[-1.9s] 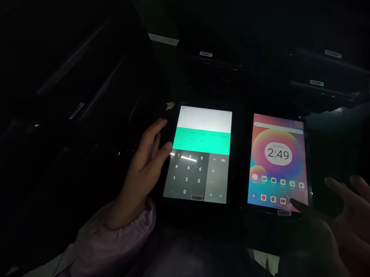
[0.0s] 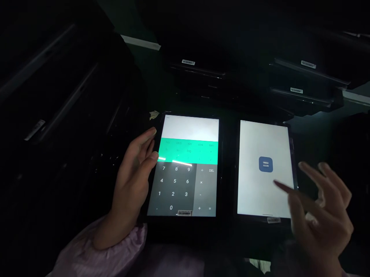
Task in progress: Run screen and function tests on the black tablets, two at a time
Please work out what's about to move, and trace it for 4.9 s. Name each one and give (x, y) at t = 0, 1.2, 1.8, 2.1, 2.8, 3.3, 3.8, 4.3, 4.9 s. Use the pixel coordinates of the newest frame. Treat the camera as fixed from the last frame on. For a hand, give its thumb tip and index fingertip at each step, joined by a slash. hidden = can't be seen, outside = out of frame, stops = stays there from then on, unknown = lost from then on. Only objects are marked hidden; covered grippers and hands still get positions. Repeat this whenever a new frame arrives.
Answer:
left hand: (159, 151)/(154, 130) (159, 148)/(156, 132) (160, 149)/(158, 132) (160, 150)/(157, 132) (160, 148)/(157, 132) (154, 155)/(156, 132) (148, 149)/(146, 127) (163, 164)/(156, 129) (164, 162)/(151, 127)
right hand: (281, 189)/(272, 187) (292, 169)/(283, 161) (259, 182)/(250, 176) (287, 168)/(278, 163) (291, 165)/(282, 159) (218, 171)/(211, 163) (208, 163)/(205, 157) (185, 181)/(176, 172) (206, 165)/(202, 156)

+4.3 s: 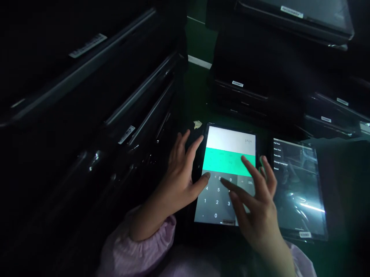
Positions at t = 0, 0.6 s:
right hand: (234, 189)/(223, 180) (251, 176)/(243, 167)

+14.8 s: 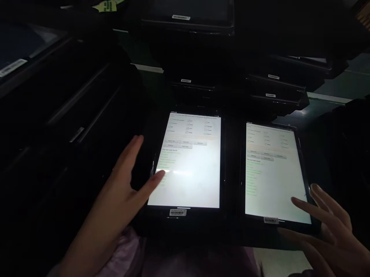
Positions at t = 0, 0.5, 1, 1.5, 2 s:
left hand: (162, 165)/(141, 138) (154, 178)/(145, 147) (174, 194)/(145, 151) (144, 186)/(132, 152) (155, 191)/(141, 154)

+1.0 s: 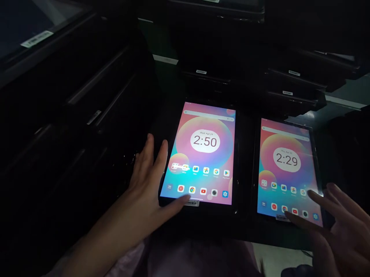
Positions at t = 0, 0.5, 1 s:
left hand: (185, 185)/(159, 139) (160, 173)/(146, 139) (169, 180)/(155, 142)
right hand: (299, 224)/(284, 219) (280, 220)/(263, 210) (297, 221)/(288, 211)

